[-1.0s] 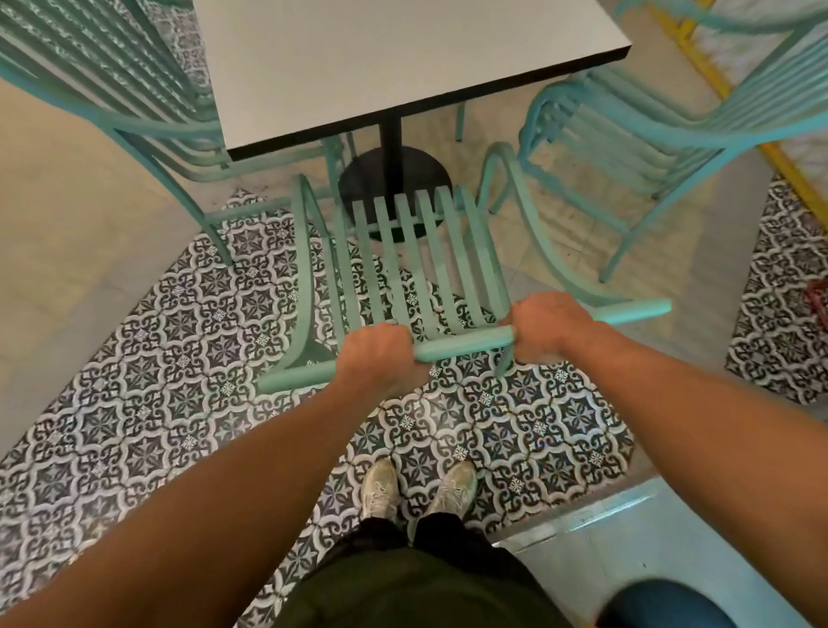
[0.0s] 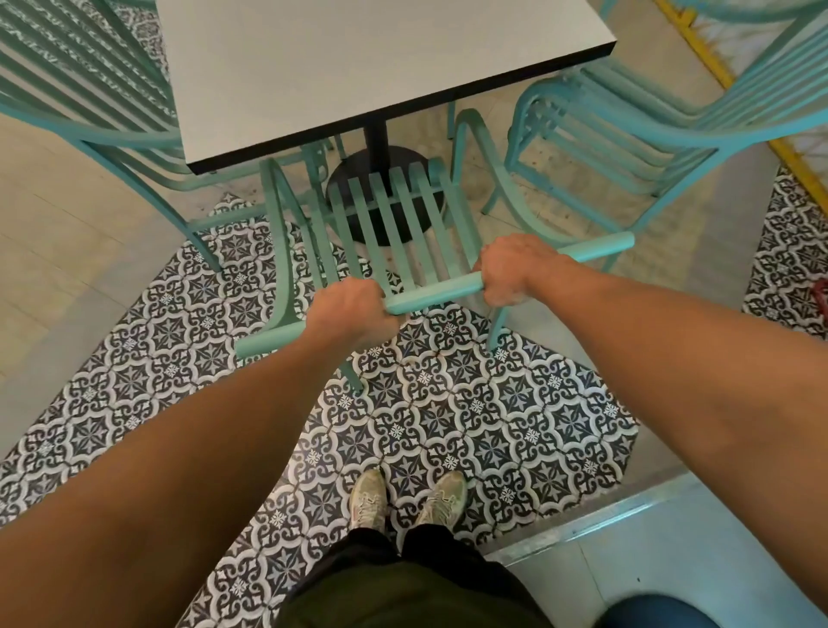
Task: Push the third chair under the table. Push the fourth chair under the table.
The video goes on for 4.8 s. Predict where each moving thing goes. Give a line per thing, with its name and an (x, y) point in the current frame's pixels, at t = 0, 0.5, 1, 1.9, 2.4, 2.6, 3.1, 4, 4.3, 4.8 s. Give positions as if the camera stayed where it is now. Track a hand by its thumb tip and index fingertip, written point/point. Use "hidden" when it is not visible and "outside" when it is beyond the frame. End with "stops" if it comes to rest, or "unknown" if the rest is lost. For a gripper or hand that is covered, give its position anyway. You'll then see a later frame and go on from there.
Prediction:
mint green slatted armchair: (399, 256) (396, 237) (540, 177) stops
teal slatted armchair: (640, 140) (640, 140) (640, 140) (640, 140) (640, 140) (640, 140) (640, 140) (651, 128) (644, 111) (614, 95)
left hand: (407, 311)/(372, 311) (408, 289)/(373, 291) (515, 400)/(536, 330) (824, 284)/(803, 260) outside outside outside outside outside outside
right hand: (492, 286)/(487, 283) (492, 266)/(488, 263) (552, 350)/(579, 294) outside outside outside outside outside outside outside

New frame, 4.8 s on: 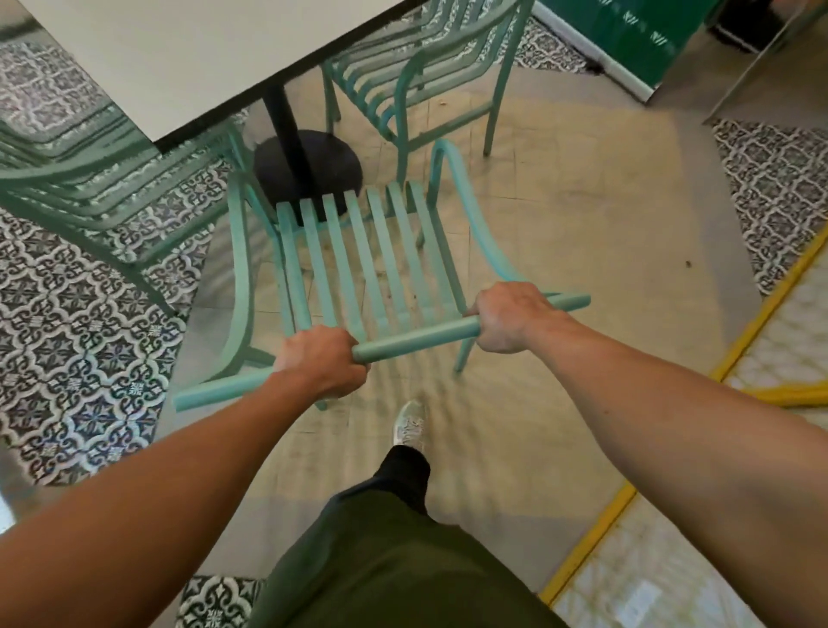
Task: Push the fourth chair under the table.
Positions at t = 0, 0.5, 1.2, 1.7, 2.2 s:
teal slatted armchair: (369, 282) (373, 254) (382, 239) (364, 223) (348, 201)
left hand: (369, 356)/(353, 351) (415, 281)/(401, 286) (430, 267)/(418, 264) (421, 232)/(406, 238) (399, 202)/(380, 210)
right hand: (480, 332)/(473, 323) (508, 237)/(486, 234) (518, 216)/(514, 214) (495, 182)/(491, 180) (472, 155)/(473, 146)

